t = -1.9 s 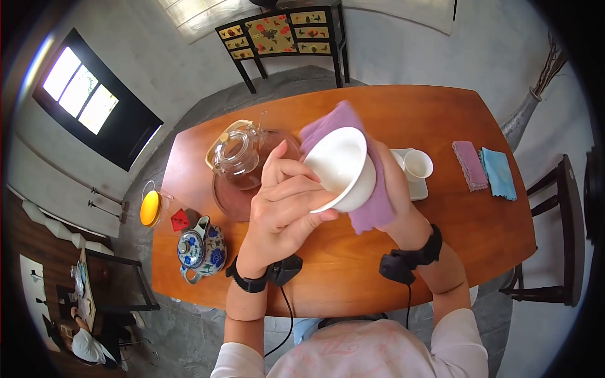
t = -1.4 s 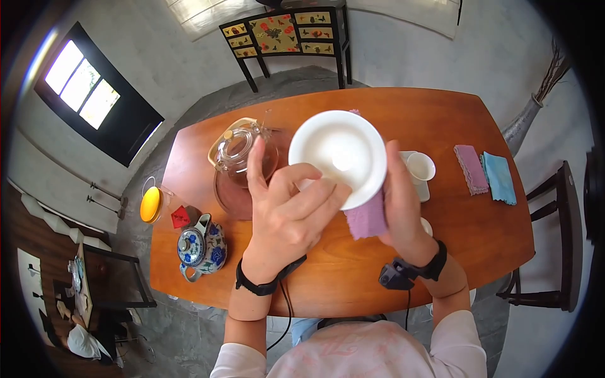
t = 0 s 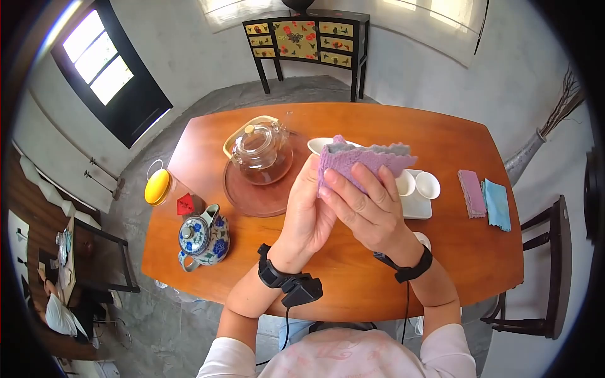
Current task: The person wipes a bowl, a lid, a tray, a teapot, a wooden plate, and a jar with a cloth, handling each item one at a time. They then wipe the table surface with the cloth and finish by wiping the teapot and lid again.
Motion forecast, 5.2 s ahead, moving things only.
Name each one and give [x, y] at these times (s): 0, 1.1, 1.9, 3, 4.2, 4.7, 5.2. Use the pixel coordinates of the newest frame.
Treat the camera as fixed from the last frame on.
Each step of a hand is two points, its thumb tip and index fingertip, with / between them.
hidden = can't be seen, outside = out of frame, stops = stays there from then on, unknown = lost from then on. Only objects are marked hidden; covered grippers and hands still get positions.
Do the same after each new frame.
white porcelain bowl: [326, 148] [348, 161] [359, 159] [373, 173] [348, 160] [333, 149] [348, 176]
fluffy purple cloth: [364, 163] [380, 150] [384, 174] [392, 221] [378, 160] [361, 173] [374, 220]
left hand: [310, 157]/[336, 143] [328, 171]/[330, 177] [337, 174]/[337, 179] [370, 210]/[365, 200] [324, 153]/[326, 130] [320, 148]/[339, 137] [366, 202]/[353, 130]
right hand: [343, 205]/[328, 185] [374, 192]/[372, 162] [378, 184]/[383, 133] [414, 148]/[382, 129] [374, 180]/[377, 156] [337, 212]/[332, 201] [379, 154]/[347, 155]

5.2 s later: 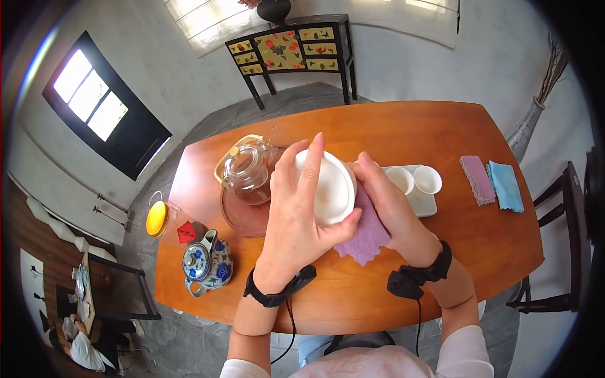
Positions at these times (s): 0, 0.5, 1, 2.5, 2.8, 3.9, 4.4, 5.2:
white porcelain bowl: [328, 187] [344, 173] [334, 180] [344, 200] [325, 195] [364, 202] [325, 171] [347, 186]
fluffy purple cloth: [364, 230] [379, 227] [399, 170] [421, 154] [363, 187] [388, 170] [384, 186] [373, 228]
left hand: [353, 212]/[322, 138] [357, 219]/[308, 135] [352, 235]/[315, 147] [285, 171]/[343, 167] [267, 179]/[317, 156] [365, 234]/[344, 155] [351, 208]/[286, 132] [370, 218]/[302, 149]
right hand: [359, 157]/[326, 164] [354, 177]/[345, 173] [398, 151]/[390, 138] [423, 166]/[417, 153] [374, 196]/[359, 168] [390, 168]/[371, 156] [388, 165]/[375, 137] [407, 158]/[357, 142]

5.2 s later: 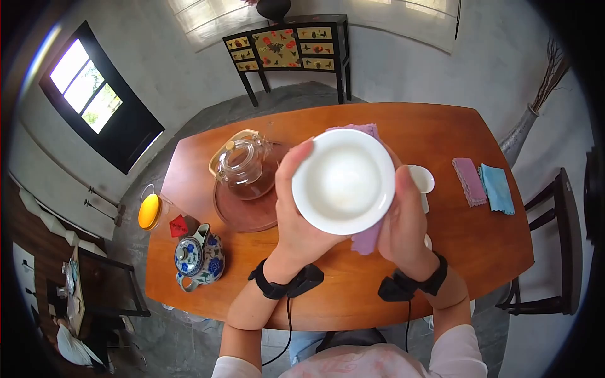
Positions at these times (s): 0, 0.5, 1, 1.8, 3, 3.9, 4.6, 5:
white porcelain bowl: [343, 181] [338, 171] [356, 206] [323, 237] [334, 234] stops
white porcelain lid: [427, 243] [427, 243] [427, 243] [427, 243] [439, 246] [363, 228] [390, 158] [382, 182]
fluffy purple cloth: [370, 222] [367, 230] [401, 226] [450, 203] [478, 192] [463, 199] [407, 174] [407, 181]
left hand: [366, 213]/[302, 143] [349, 198]/[301, 139] [362, 248]/[323, 163] [330, 261]/[304, 212] [417, 259]/[432, 229] [341, 233]/[338, 215] [365, 165]/[367, 157] [364, 188]/[365, 185]
right hand: [404, 155]/[355, 138] [358, 163]/[341, 159] [368, 186]/[369, 189] [460, 172]/[446, 179] [493, 169]/[485, 175] [479, 176]/[469, 177] [408, 145]/[396, 119] [409, 158]/[400, 143]

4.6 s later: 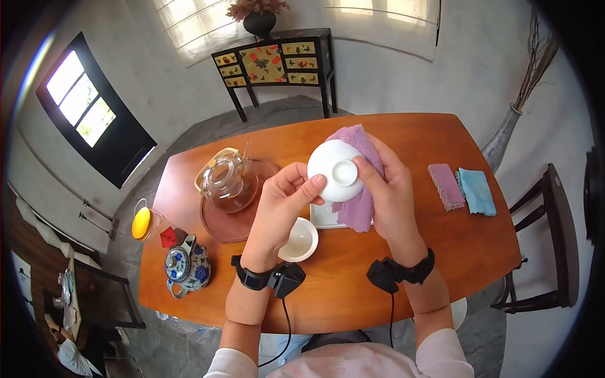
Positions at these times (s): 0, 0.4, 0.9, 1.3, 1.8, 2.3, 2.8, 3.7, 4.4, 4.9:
white porcelain lid: [336, 171] [326, 193] [329, 162] [328, 177] [313, 152] [318, 166] [321, 221] [246, 170] [256, 178] [261, 167]
fluffy purple cloth: [359, 184] [354, 191] [350, 188] [347, 163] [345, 163] [348, 173] [333, 189] [337, 185] [317, 184] [339, 215]
left hand: [318, 178]/[322, 171] [317, 199]/[320, 196] [311, 175]/[318, 174] [301, 170]/[313, 174] [290, 174]/[305, 173] [293, 167]/[309, 170] [322, 196]/[332, 201] [251, 165]/[267, 171] [279, 179]/[279, 185] [278, 174]/[278, 179]
right hand: [356, 158]/[349, 135] [355, 170]/[348, 157] [367, 153]/[363, 136] [348, 164]/[346, 147] [345, 174]/[346, 155] [360, 170]/[359, 159] [351, 198]/[338, 188] [336, 191]/[328, 180] [322, 185]/[313, 169] [342, 186]/[330, 171]

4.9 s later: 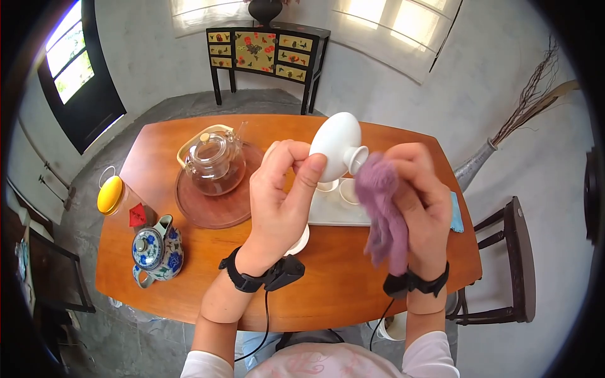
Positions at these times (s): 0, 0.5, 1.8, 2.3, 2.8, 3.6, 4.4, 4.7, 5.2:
white porcelain lid: [337, 147] [353, 156] [335, 147] [335, 157] [351, 163] [351, 179] [351, 179] [357, 174] [362, 164]
fluffy purple cloth: [383, 210] [373, 203] [345, 181] [347, 198] [402, 194] [368, 192] [367, 190] [369, 204] [343, 242]
left hand: [323, 159]/[316, 165] [345, 179]/[336, 179] [336, 174]/[326, 180] [314, 156]/[323, 169] [329, 165]/[328, 171] [339, 181]/[332, 183] [342, 187]/[333, 186] [349, 189]/[338, 189] [334, 167]/[332, 172]
right hand: [389, 183]/[381, 168] [374, 183]/[371, 162] [344, 189]/[348, 163] [351, 190]/[357, 171] [417, 172]/[414, 149] [374, 195]/[367, 176] [367, 199]/[366, 181] [371, 203]/[365, 186] [362, 212]/[345, 200]

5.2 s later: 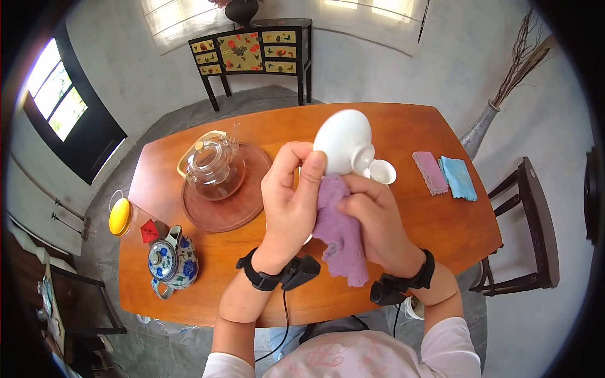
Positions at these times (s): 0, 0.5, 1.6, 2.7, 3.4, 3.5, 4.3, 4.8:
white porcelain bowl: [308, 238] [308, 238] [308, 238] [308, 238] [305, 224] [306, 223] [292, 144] [301, 143]
white porcelain lid: [344, 144] [354, 150] [341, 182] [296, 223] [301, 221] [301, 220] [292, 139] [302, 139]
fluffy purple cloth: [339, 227] [378, 188] [367, 189] [475, 161] [476, 159] [477, 159] [480, 146] [476, 146]
left hand: [315, 152]/[316, 157] [325, 153]/[327, 142] [329, 201]/[327, 169] [295, 229]/[292, 211] [304, 247]/[303, 197] [303, 245]/[302, 196] [298, 156]/[286, 127] [316, 158]/[304, 122]
right hand: [355, 194]/[336, 184] [389, 143]/[379, 118] [383, 153]/[357, 170] [495, 137]/[471, 139] [499, 139]/[472, 142] [501, 139]/[473, 142] [506, 132]/[475, 133] [503, 131]/[471, 131]

